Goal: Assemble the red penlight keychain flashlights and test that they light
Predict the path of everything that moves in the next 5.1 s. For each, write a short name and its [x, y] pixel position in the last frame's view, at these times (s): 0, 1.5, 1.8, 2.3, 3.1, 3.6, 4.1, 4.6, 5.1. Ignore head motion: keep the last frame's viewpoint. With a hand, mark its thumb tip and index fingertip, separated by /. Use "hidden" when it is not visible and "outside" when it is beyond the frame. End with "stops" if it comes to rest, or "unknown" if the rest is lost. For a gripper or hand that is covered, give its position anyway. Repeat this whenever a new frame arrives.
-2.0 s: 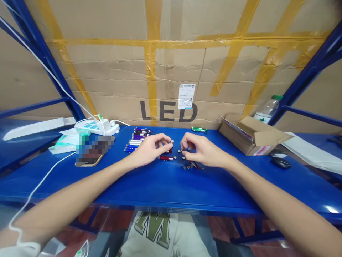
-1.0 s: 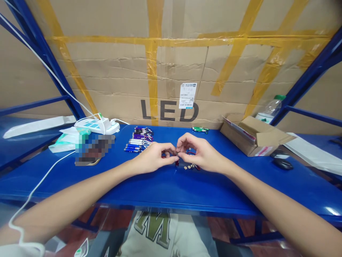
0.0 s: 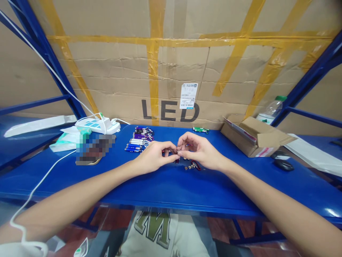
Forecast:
red penlight body: [177, 158] [175, 156] [170, 154] [171, 157] [172, 150] [176, 159] [176, 161] [177, 158] [172, 149]
left hand: [180, 157]/[177, 156] [177, 154]/[175, 153] [178, 159]/[178, 157] [179, 161]/[178, 160] [175, 148]/[173, 146] [179, 159]/[177, 157] [181, 163]/[178, 162] [180, 158]/[179, 156] [177, 151]/[177, 149]
right hand: [178, 153]/[180, 147] [189, 170]/[184, 166] [186, 156]/[186, 151] [183, 158]/[182, 153] [193, 169]/[189, 166] [187, 156]/[186, 151] [183, 160]/[182, 154] [188, 153]/[186, 149] [193, 168]/[191, 167]

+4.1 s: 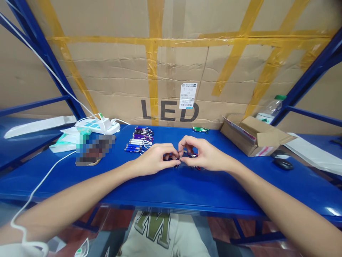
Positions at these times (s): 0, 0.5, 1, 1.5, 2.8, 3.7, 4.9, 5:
red penlight body: [175, 161] [177, 158] [171, 149] [174, 153] [173, 150] stops
left hand: [181, 163]/[177, 162] [180, 158]/[179, 156] [176, 151]/[177, 149] [177, 156]/[179, 155] [176, 153]/[176, 151] [174, 150]/[174, 148] stops
right hand: [183, 160]/[182, 154] [187, 153]/[186, 149] [193, 168]/[191, 167] [185, 151]/[185, 150] [182, 150]/[183, 147] [178, 150]/[181, 146] [179, 147]/[181, 151] [179, 147]/[181, 151]

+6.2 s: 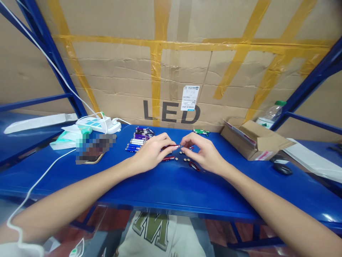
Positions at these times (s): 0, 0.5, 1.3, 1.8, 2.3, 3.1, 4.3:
left hand: [176, 147]/[178, 148] [176, 148]/[178, 152] [178, 151]/[176, 152] [176, 151]/[179, 149] [174, 156]/[183, 152] [175, 146]/[177, 149] [176, 150]/[178, 148]

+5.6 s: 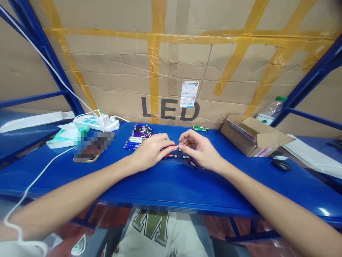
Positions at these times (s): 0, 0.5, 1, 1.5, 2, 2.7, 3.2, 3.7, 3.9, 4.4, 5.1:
red end cap with carabiner: [193, 163] [193, 163] [193, 163] [192, 161] [191, 158] [184, 142] stops
right hand: [178, 147]/[181, 143] [179, 149]/[181, 146] [191, 153]/[189, 151] [195, 165]/[195, 166] [190, 165]/[192, 164] [184, 144]/[183, 141] [181, 147]/[184, 148] [182, 148]/[184, 146] [182, 147]/[185, 145] [183, 146]/[178, 142] [183, 145]/[179, 144]

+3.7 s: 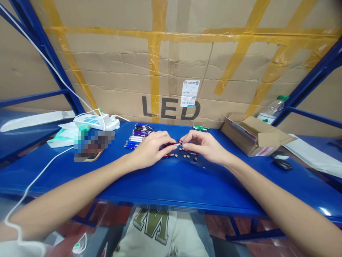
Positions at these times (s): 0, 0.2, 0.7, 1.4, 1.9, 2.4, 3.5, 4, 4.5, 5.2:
left hand: [176, 147]/[177, 145] [175, 145]/[177, 146] [175, 148]/[177, 149] [176, 148]/[177, 150] [174, 144]/[175, 144] [173, 141]/[174, 142] [172, 140]/[172, 145] [176, 147]/[176, 145] [176, 148]/[178, 145] [176, 154]/[177, 153]
right hand: [182, 147]/[185, 145] [182, 146]/[186, 144] [184, 145]/[179, 141] [183, 145]/[180, 143] [184, 144]/[180, 141] [185, 143]/[182, 143] [182, 146]/[183, 147] [183, 148]/[183, 150] [182, 147]/[184, 149] [182, 147]/[186, 152]

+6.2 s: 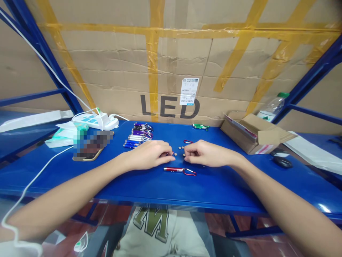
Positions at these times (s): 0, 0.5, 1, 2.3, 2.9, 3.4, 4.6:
left hand: [174, 159]/[170, 158] [169, 153]/[166, 152] [170, 143]/[168, 141] [175, 149]/[174, 147] [176, 148]/[175, 146] [175, 147]/[175, 144] [171, 156]/[175, 154]
right hand: [186, 159]/[193, 163] [180, 157]/[173, 152] [179, 157]/[173, 154] [181, 145]/[178, 139] [181, 145]/[178, 139] [180, 145]/[178, 141] [184, 147]/[180, 147]

